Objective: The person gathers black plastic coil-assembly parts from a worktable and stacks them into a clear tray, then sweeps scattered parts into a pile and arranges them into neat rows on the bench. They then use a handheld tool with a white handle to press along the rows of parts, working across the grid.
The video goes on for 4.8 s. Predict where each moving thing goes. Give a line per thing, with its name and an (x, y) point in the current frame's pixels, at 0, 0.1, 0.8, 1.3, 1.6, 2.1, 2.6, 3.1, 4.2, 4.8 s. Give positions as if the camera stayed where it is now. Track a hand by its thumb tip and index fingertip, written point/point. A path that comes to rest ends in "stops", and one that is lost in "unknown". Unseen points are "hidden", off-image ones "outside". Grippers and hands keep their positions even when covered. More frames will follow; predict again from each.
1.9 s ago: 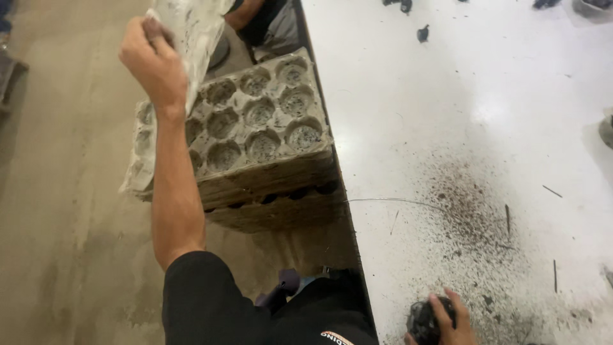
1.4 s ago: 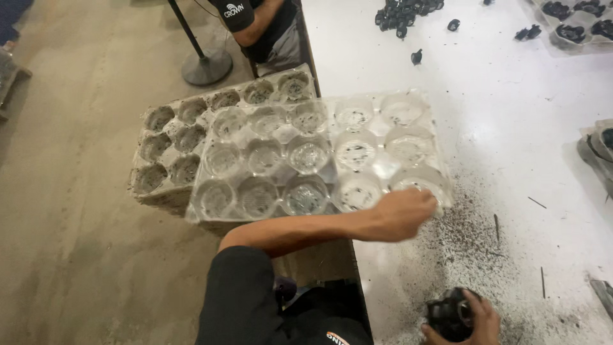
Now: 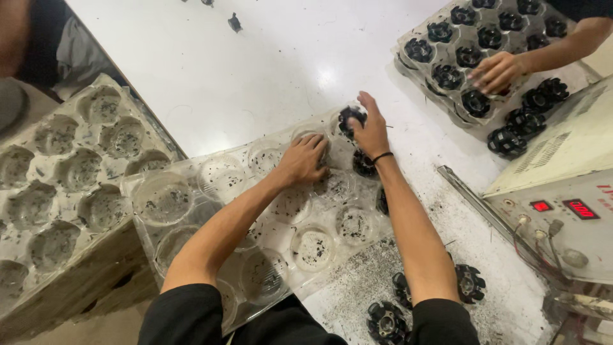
clear plastic tray: (273, 216) (272, 215) (339, 190) stops
round black stator: (351, 120) (348, 114) (369, 122) (398, 118) stops
round black stator: hidden hidden (423, 254) (410, 266) (381, 211) (402, 207) stops
round black stator: (387, 322) (387, 322) (387, 322) (388, 325) (385, 327) (353, 172) (381, 169) stops
round black stator: (467, 284) (467, 284) (467, 284) (467, 284) (467, 284) (459, 280) (337, 138) (364, 135) stops
round black stator: hidden hidden hidden (451, 318) (451, 318) (451, 318) (436, 312) (359, 231) (367, 231) (367, 231)
left hand: (327, 169)/(326, 136) (328, 168)/(326, 134) (374, 144)/(371, 117) (352, 327)/(372, 314) (359, 341)/(379, 323) (346, 189)/(340, 169) (348, 153)/(329, 140) (375, 139)/(360, 123) (321, 141)/(323, 122) (318, 162)/(318, 139)
right hand: (347, 111)/(355, 82) (344, 109)/(352, 78) (399, 257)/(421, 234) (380, 277)/(407, 244) (356, 221)/(375, 189) (435, 251)/(453, 239) (409, 308)/(438, 285) (331, 240)/(346, 206) (317, 175)/(319, 147) (475, 135)/(525, 128)

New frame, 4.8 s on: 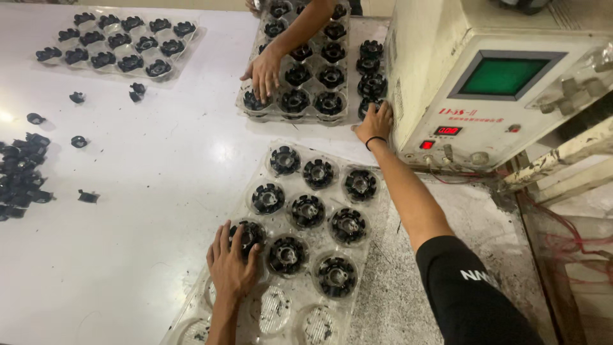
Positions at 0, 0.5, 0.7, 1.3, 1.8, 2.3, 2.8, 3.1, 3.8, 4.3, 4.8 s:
clear plastic tray: (285, 257) (285, 257) (285, 257) (285, 257) (285, 257) (285, 257) (285, 257) (285, 257) (286, 261) (276, 267) (277, 256)
round black stator: (360, 184) (360, 184) (360, 184) (360, 184) (360, 184) (360, 184) (360, 184) (360, 184) (359, 199) (364, 207) (378, 168)
round black stator: (318, 172) (318, 172) (318, 172) (318, 172) (318, 172) (318, 172) (318, 172) (318, 172) (320, 176) (325, 180) (331, 150)
round black stator: (284, 160) (284, 160) (284, 160) (284, 160) (284, 160) (284, 160) (284, 160) (284, 160) (286, 161) (293, 164) (289, 137)
round black stator: (348, 225) (348, 225) (348, 225) (348, 225) (348, 225) (348, 225) (348, 225) (348, 225) (346, 230) (344, 245) (359, 221)
round black stator: (336, 276) (336, 276) (336, 276) (336, 276) (336, 276) (336, 276) (336, 276) (336, 276) (331, 277) (321, 293) (335, 276)
round black stator: (372, 108) (350, 168) (326, 313) (318, 329) (318, 329) (318, 329) (318, 329) (318, 329) (310, 323) (291, 338) (294, 335)
round black stator: hidden hidden hidden (268, 310) (268, 310) (268, 310) (268, 310) (268, 310) (261, 299) (245, 302) (238, 286)
round black stator: (372, 86) (372, 86) (372, 86) (372, 86) (372, 86) (364, 101) (306, 206) (216, 292) (219, 280) (205, 280) (193, 258)
round black stator: hidden hidden hidden hidden hidden hidden hidden hidden (184, 333) (160, 325) (121, 282)
left hand: (256, 244)/(240, 225) (257, 244)/(241, 225) (257, 243)/(241, 225) (261, 238)/(244, 221) (262, 245)/(247, 227) (258, 249)/(246, 231) (239, 237)/(235, 222) (186, 334)/(167, 326) outside outside/(175, 343) outside/(127, 316)
right hand: (349, 121)/(373, 92) (342, 189)/(350, 175) (335, 330)/(324, 308) (305, 286)/(294, 272) (357, 115)/(385, 76) (350, 109)/(367, 95) (321, 224)/(321, 204) (232, 312)/(226, 286) (340, 167)/(353, 151) (341, 179)/(348, 149) (351, 139)/(362, 110)

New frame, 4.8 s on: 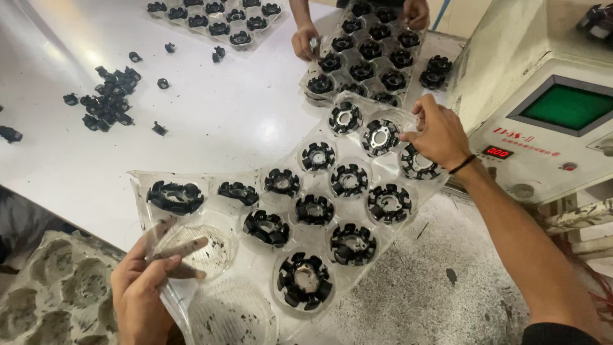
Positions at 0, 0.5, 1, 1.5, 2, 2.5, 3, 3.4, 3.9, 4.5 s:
clear plastic tray: (306, 213) (290, 216) (283, 211) (284, 207) (322, 91) (329, 93) (360, 54) (340, 88) stops
round black stator: (420, 160) (386, 192) (375, 186) (380, 159) (413, 72) (407, 94) (405, 12) (397, 17) hidden hidden
round black stator: (380, 137) (361, 165) (349, 159) (350, 139) (392, 50) (392, 67) (375, 5) (367, 11) hidden hidden
round black stator: (345, 117) (337, 140) (324, 134) (322, 125) (373, 36) (379, 46) outside (342, 4) hidden hidden
round black stator: (389, 203) (355, 222) (345, 213) (352, 198) (375, 101) (375, 104) (399, 32) (396, 33) hidden hidden
round black stator: (349, 180) (330, 190) (319, 182) (323, 175) (357, 76) (361, 76) (369, 25) (366, 27) hidden hidden
round black stator: (318, 156) (306, 161) (296, 155) (297, 157) (341, 54) (349, 54) (341, 17) (338, 23) hidden hidden
round black stator: (352, 244) (320, 246) (313, 238) (320, 231) (337, 119) (341, 118) (393, 55) (394, 52) hidden hidden
round black stator: (313, 210) (295, 211) (287, 204) (291, 202) (323, 88) (330, 85) (362, 45) (362, 45) hidden hidden
round black stator: (282, 182) (274, 180) (264, 175) (266, 177) (309, 63) (319, 61) (332, 36) (333, 40) hidden hidden
round black stator: (304, 281) (276, 268) (272, 267) (279, 262) (298, 124) (306, 126) (385, 77) (392, 73) hidden hidden
round black stator: (266, 228) (254, 228) (249, 230) (248, 219) (285, 90) (298, 96) (352, 69) (359, 66) hidden hidden
round black stator: (238, 193) (235, 200) (228, 197) (224, 188) (272, 64) (287, 72) (320, 59) (327, 59) hidden hidden
round black stator: (175, 196) (185, 219) (182, 223) (165, 194) (228, 60) (252, 83) (309, 83) (323, 83) stops
left hand: (173, 261)/(174, 223) (179, 252)/(181, 232) (182, 264)/(183, 247) (166, 255)/(165, 220) (225, 77)/(227, 56) (249, 93)/(247, 73) (339, 81)/(312, 84) (281, 132)/(259, 112) (184, 161)/(140, 154) (204, 175)/(164, 166)
right hand: (398, 139)/(417, 115) (374, 168)/(388, 154) (373, 169)/(381, 162) (379, 133)/(378, 128) (416, 41)/(422, 34) (376, 104)/(408, 93) (360, 77)/(367, 45) (358, 170)/(361, 155) (363, 166)/(367, 155) (364, 163)/(371, 157)

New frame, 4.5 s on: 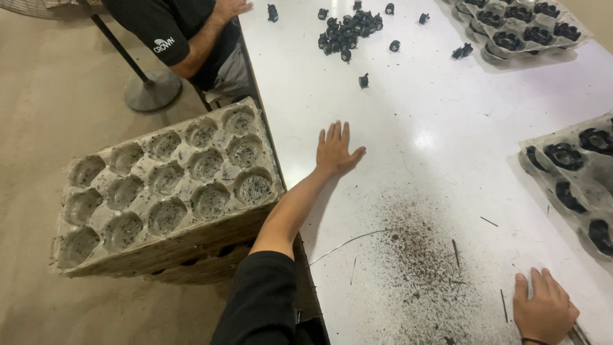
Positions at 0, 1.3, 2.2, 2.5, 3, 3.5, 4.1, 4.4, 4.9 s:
left hand: (368, 145)/(346, 113) (366, 147)/(353, 124) stops

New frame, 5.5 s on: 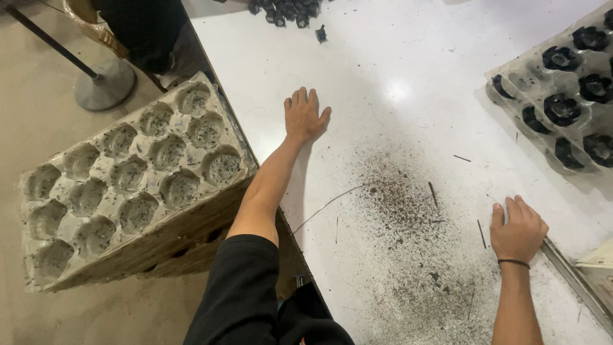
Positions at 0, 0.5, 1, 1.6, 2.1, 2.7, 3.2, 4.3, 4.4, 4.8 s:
pile of small black coil parts: (285, 11) (353, 109) (368, 134) (363, 128) (361, 133) (407, 178) (403, 181) (413, 187) (415, 187) (440, 217)
left hand: (332, 107)/(313, 84) (346, 128)/(327, 84) (359, 154)/(357, 111) (277, 37)/(247, 18) (341, 86)/(336, 78) (395, 115)/(386, 95) (467, 128)/(469, 93) (420, 183)/(427, 142) (433, 179)/(441, 140) (466, 205)/(477, 174)
right hand: (495, 199)/(506, 196) (457, 199)/(501, 172) (381, 174)/(405, 141) (393, 177)/(410, 154) (376, 177)/(410, 139) (476, 248)/(509, 234) (471, 269)/(521, 260) (432, 179)/(460, 153) (427, 169)/(452, 140) (453, 196)/(470, 171)

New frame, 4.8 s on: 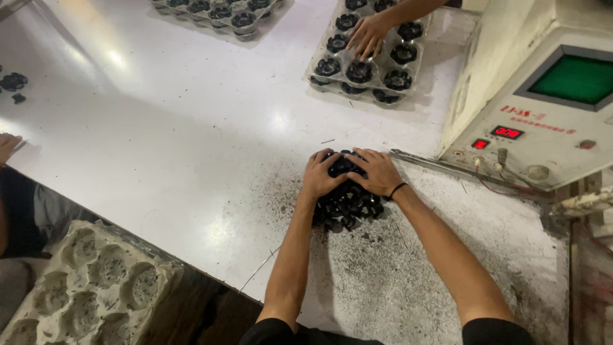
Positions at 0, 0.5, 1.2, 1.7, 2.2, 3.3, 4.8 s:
pile of small black coil parts: (347, 192) (441, 244) (465, 227) (474, 226) (478, 226) (487, 240) (487, 240)
small black coil part: hidden hidden hidden hidden hidden (401, 229) (400, 244)
left hand: (354, 171)/(344, 145) (434, 214)/(430, 188) (431, 254)/(430, 229) (457, 257)/(444, 222) (423, 242)/(436, 220) (399, 232)/(410, 223) (396, 253)/(407, 243)
right hand: (339, 172)/(337, 147) (437, 220)/(443, 197) (411, 283)/(420, 256) (438, 281)/(449, 254) (436, 261)/(452, 244) (429, 252)/(426, 237) (430, 238)/(427, 222)

